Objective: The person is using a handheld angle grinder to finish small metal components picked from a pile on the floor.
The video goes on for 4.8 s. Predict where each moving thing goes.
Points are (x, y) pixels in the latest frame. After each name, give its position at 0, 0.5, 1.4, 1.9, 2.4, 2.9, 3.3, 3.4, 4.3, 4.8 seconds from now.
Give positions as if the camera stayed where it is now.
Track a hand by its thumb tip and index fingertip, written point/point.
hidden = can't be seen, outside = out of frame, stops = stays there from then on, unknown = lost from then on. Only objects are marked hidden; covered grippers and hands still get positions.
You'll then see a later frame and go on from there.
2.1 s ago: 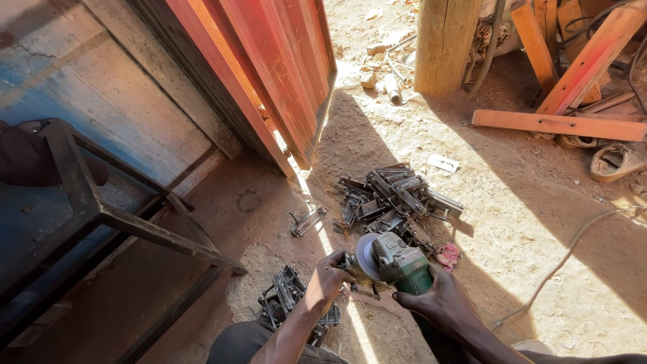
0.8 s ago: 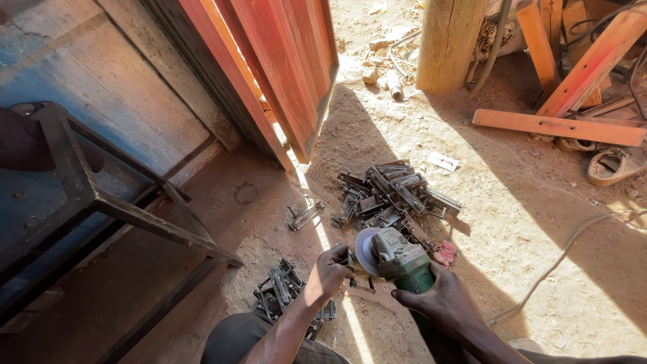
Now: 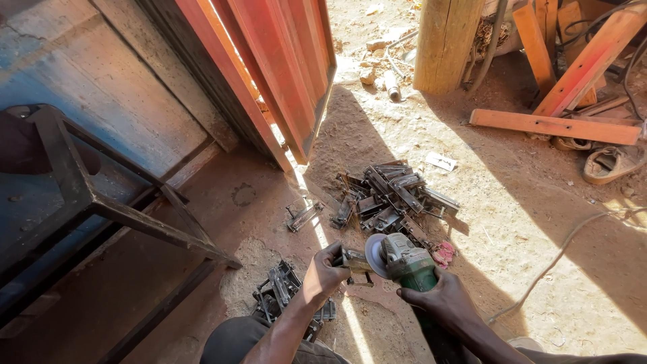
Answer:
green angle grinder: (414, 271) (419, 273) (423, 269) (421, 268) (426, 267) (415, 269) (415, 273) (413, 276) (416, 297) (423, 294)
metal sliding bolt latch: (356, 261) (357, 260) (360, 260) (361, 260) (362, 256) (357, 257) (326, 262) (326, 266) (337, 278) (357, 266)
left hand: (351, 274)/(353, 263) (353, 269)/(350, 262) (349, 273)/(343, 263) (347, 273)/(348, 257) (348, 268)/(354, 250) (350, 265)/(349, 252) (333, 259)/(322, 246) (329, 251)/(322, 269) (293, 256)/(308, 271) (324, 241)/(333, 267)
right hand: (401, 293)/(412, 270) (405, 290)/(420, 279) (408, 288)/(422, 276) (406, 287)/(420, 274) (410, 284)/(427, 273) (400, 287)/(412, 267) (401, 293)/(411, 281) (400, 298)/(413, 282) (398, 320)/(414, 305) (405, 317)/(419, 299)

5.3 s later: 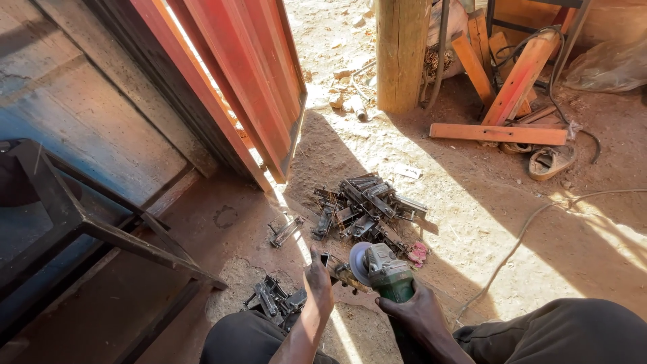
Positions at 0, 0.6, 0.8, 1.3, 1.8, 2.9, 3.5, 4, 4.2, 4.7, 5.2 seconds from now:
green angle grinder: (393, 282) (399, 284) (398, 284) (400, 285) (400, 286) (398, 286) (407, 285) stops
left hand: (312, 250)/(325, 269) (316, 245)/(331, 270) (316, 246)/(331, 270) (317, 246)/(332, 270) (317, 246)/(330, 271) (318, 248)/(333, 268) (312, 244)/(326, 268) (313, 245)/(325, 270) (308, 247)/(322, 268) (311, 245)/(324, 267) (303, 247)/(311, 256)
right hand: (378, 303)/(391, 284) (385, 304)/(393, 286) (382, 304)/(393, 284) (386, 304)/(393, 286) (384, 306)/(396, 290) (383, 307)/(396, 295) (391, 298)/(403, 293) (390, 302)/(400, 292) (391, 301)/(400, 290) (392, 300)/(405, 294) (397, 306)/(407, 290)

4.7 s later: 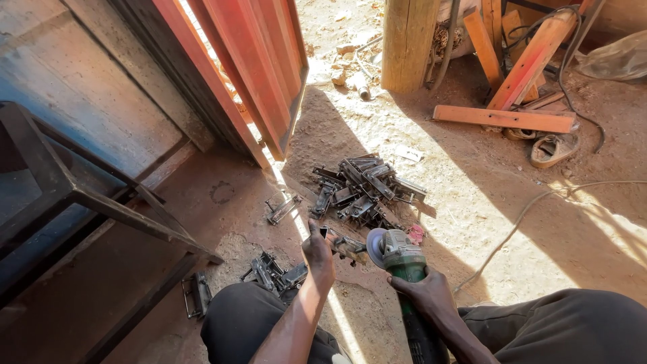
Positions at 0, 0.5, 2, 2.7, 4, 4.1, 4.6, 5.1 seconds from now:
metal sliding bolt latch: (345, 246) (342, 240) (339, 241) (339, 241) (337, 240) (336, 241) (330, 229) (336, 225)
left hand: (310, 221)/(322, 244) (301, 223)/(309, 232) (301, 227)/(308, 236) (299, 225)/(305, 233) (298, 225)/(306, 235) (299, 225)/(307, 235) (350, 233)/(329, 223) (306, 205)/(310, 213)
right hand: (389, 278)/(402, 273) (394, 284)/(405, 269) (383, 284)/(401, 261) (382, 287)/(396, 274) (379, 285)/(390, 276) (380, 284)/(392, 274) (399, 272)/(419, 285) (401, 269)/(419, 283)

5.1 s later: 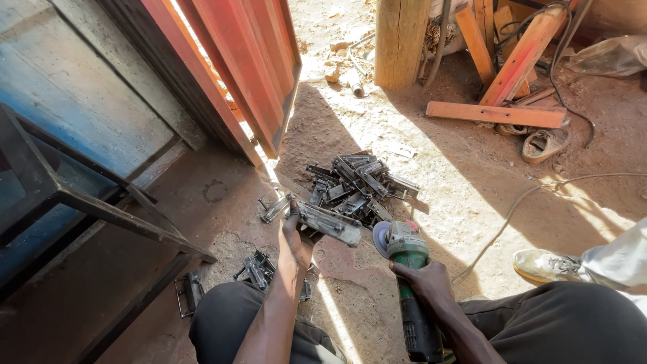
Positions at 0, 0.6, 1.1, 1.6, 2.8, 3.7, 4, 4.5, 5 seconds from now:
green angle grinder: (408, 256) (410, 256) (405, 257) (396, 259) (395, 257) (414, 247) stops
metal sliding bolt latch: (327, 222) (337, 262) (344, 267) (344, 270) (348, 271) (346, 262) (334, 243) (335, 242) (334, 236)
left hand: (296, 203)/(301, 211) (344, 253)/(324, 218) (353, 264)/(348, 259) (355, 266)/(356, 259) (356, 264)/(355, 252) (345, 254)/(347, 255) (334, 220)/(338, 226) (323, 217)/(343, 228) (332, 230)/(340, 224)
right hand: (392, 265)/(410, 279) (392, 266)/(409, 276) (388, 271)/(404, 268) (382, 281)/(400, 257) (383, 279)/(405, 256) (397, 263)/(420, 243) (404, 261)/(422, 252) (399, 263)/(418, 252) (401, 262)/(422, 256)

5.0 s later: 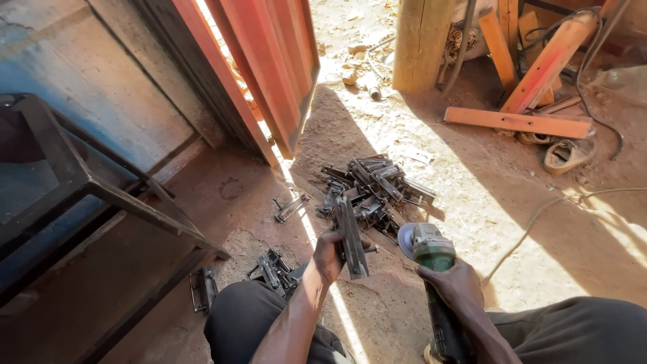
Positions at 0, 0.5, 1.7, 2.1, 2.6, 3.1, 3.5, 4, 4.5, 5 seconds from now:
green angle grinder: (435, 255) (436, 252) (421, 246) (422, 246) (437, 241) (432, 243) (420, 245) (413, 246) stops
metal sliding bolt latch: (350, 239) (360, 250) (373, 254) (373, 254) (372, 251) (367, 250) (359, 240) (366, 244) stops
left hand: (348, 232)/(356, 227) (369, 246)/(361, 236) (372, 246)/(371, 241) (374, 247)/(372, 242) (385, 266)/(369, 238) (367, 246)/(365, 241) (355, 240)/(353, 237) (363, 245)/(359, 239) stops
right hand: (417, 268)/(438, 263) (417, 267)/(440, 259) (403, 263)/(425, 247) (405, 263)/(425, 248) (421, 256)/(438, 246) (415, 260)/(436, 247) (403, 263)/(422, 247) (396, 267)/(417, 247) stops

